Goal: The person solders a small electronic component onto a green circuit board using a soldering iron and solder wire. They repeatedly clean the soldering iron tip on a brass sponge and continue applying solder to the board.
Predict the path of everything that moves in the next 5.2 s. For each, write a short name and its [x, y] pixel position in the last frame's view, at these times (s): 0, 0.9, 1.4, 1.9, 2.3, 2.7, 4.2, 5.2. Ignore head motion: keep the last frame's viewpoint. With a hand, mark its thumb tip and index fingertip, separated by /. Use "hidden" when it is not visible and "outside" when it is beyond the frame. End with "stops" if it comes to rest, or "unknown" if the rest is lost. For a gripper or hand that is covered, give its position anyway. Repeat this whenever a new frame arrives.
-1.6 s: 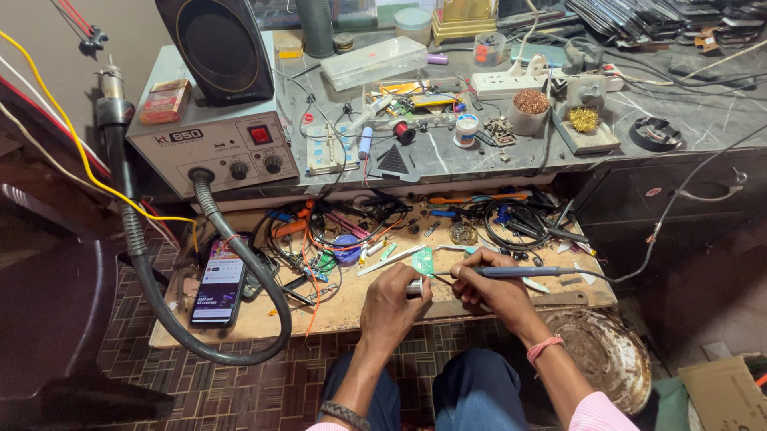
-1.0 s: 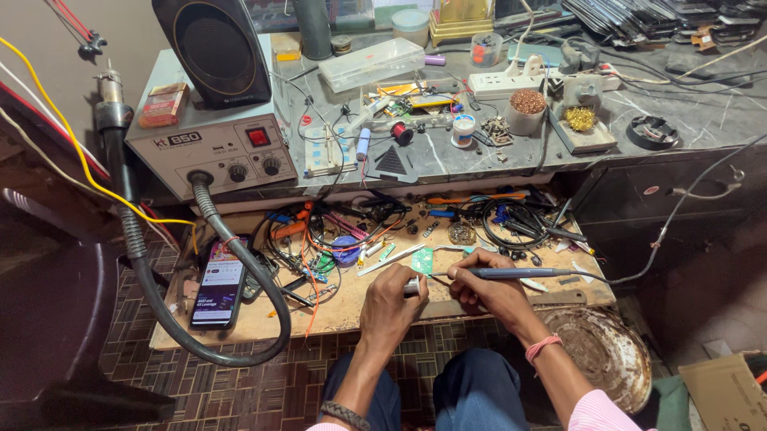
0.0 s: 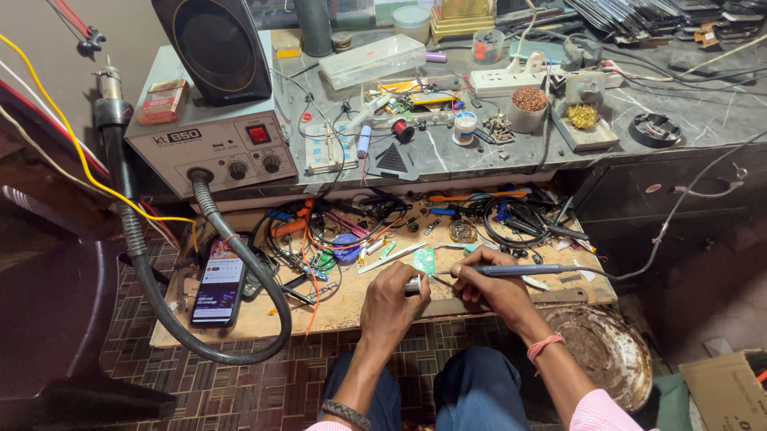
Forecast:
blue-grey soldering iron: [503, 271] [505, 270] [505, 270] [505, 271] [506, 269] [505, 269] [501, 267] [556, 257]
small solder wire spool: [412, 285] [413, 284] [414, 283] [414, 283] [407, 278] [402, 269] stops
left hand: [424, 279]/[416, 278] [427, 279]/[419, 277] [427, 279]/[419, 277] [428, 278]/[420, 278] [424, 271]/[416, 271] [436, 278]/[406, 251] stops
right hand: [456, 268]/[460, 272] [456, 268]/[461, 273] [456, 268]/[460, 273] [456, 268]/[460, 273] [460, 263]/[462, 267] [461, 258]/[459, 263] [462, 261]/[459, 259] [508, 234]/[507, 231]

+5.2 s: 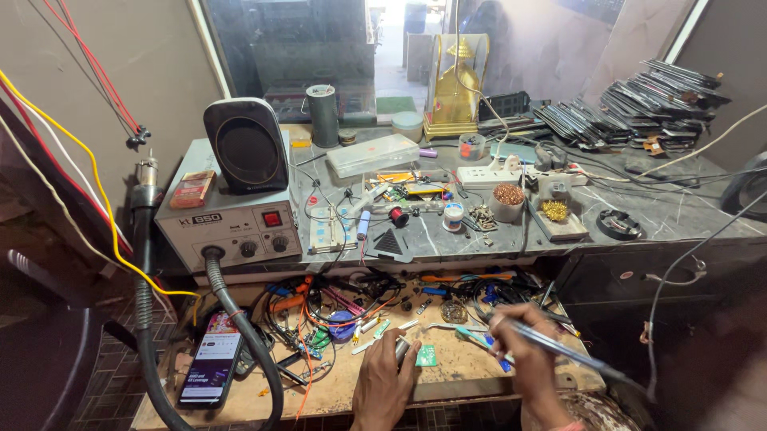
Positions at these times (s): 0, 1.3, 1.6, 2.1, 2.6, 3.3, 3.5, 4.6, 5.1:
blue-grey soldering iron: [545, 341] [560, 229] [594, 204] [608, 201] [581, 208] [577, 209] [609, 208] [601, 225] [556, 324]
small solder wire spool: [400, 348] [398, 345] [402, 342] [402, 339] [381, 338] [355, 329] [357, 331] [358, 334] [372, 338]
left hand: [417, 349]/[400, 335] [415, 347]/[399, 338] [416, 344]/[399, 344] [417, 342]/[398, 341] [394, 326]/[390, 332] [357, 314]/[373, 317] [362, 315]/[375, 318] [367, 316]/[378, 322] [393, 330]/[383, 318]
right hand: [499, 316]/[498, 313] [554, 222]/[558, 209] [561, 204]/[568, 215] [571, 199]/[574, 206] [560, 206]/[564, 207] [557, 208]/[561, 204] [568, 199]/[570, 203] [568, 211]/[568, 205] [518, 284]/[516, 277]

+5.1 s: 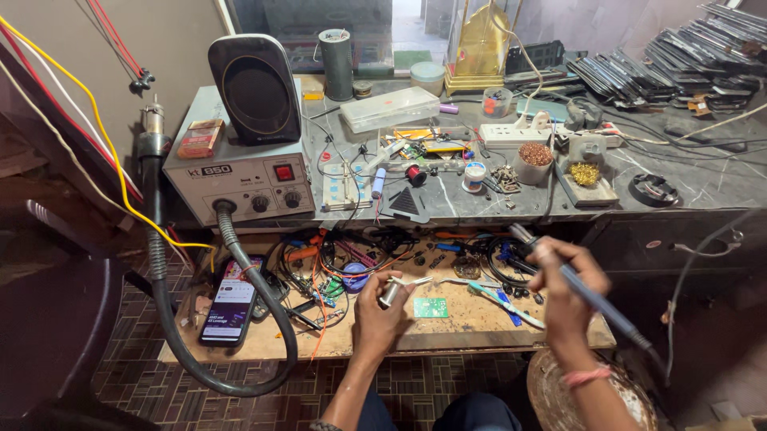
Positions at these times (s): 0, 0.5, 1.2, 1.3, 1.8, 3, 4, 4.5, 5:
blue-grey soldering iron: [580, 287] [508, 315] [514, 310] [514, 310] [508, 312] [498, 316] stops
small solder wire spool: [389, 293] [395, 290] [397, 291] [398, 292] [407, 291] [411, 299] stops
left hand: [411, 286]/[401, 275] [413, 290]/[404, 275] [415, 292]/[412, 275] [415, 293]/[413, 278] [419, 292]/[417, 279] [424, 298]/[417, 286] stops
right hand: [543, 246]/[541, 239] [465, 296]/[461, 290] [480, 288]/[466, 282] [480, 288]/[465, 282] [466, 295]/[460, 291] [453, 307]/[460, 303] stops

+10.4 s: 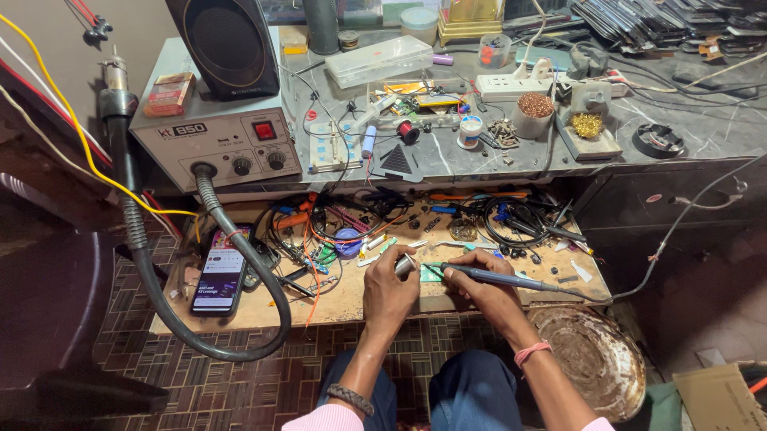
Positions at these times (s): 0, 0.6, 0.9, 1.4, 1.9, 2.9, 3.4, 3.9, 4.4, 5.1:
right hand: [447, 272]/[450, 269] [447, 272]/[449, 269] [453, 267]/[454, 265] [464, 263]/[460, 260] [460, 268]/[459, 267] [456, 267]/[456, 267] [457, 267]/[457, 268] [457, 267]/[457, 269] [457, 266]/[457, 269] [467, 259]/[461, 258]

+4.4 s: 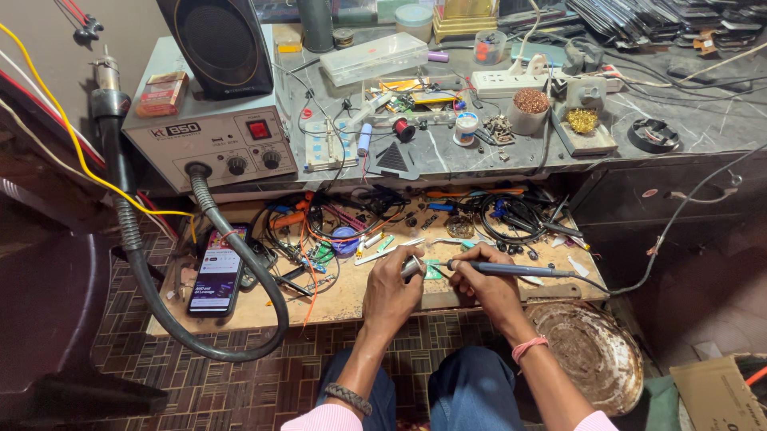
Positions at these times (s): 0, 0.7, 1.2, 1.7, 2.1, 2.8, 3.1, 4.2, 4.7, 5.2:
blue-grey soldering iron: [497, 269] [504, 268] [502, 266] [498, 267] [488, 268] [482, 273] [482, 273] [504, 269] stops
left hand: [418, 271]/[418, 256] [413, 267]/[410, 245] [411, 267]/[411, 246] [414, 264]/[409, 248] [415, 269]/[412, 250] [425, 276]/[428, 258] [424, 274]/[428, 256] [421, 262]/[416, 251] [411, 265]/[409, 251] [435, 275]/[415, 253]
right hand: [455, 262]/[455, 265] [464, 255]/[459, 254] [464, 256]/[458, 259] [461, 252]/[456, 241] [450, 263]/[447, 245] [438, 276]/[437, 249] [440, 272]/[437, 252] [467, 252]/[467, 243] stops

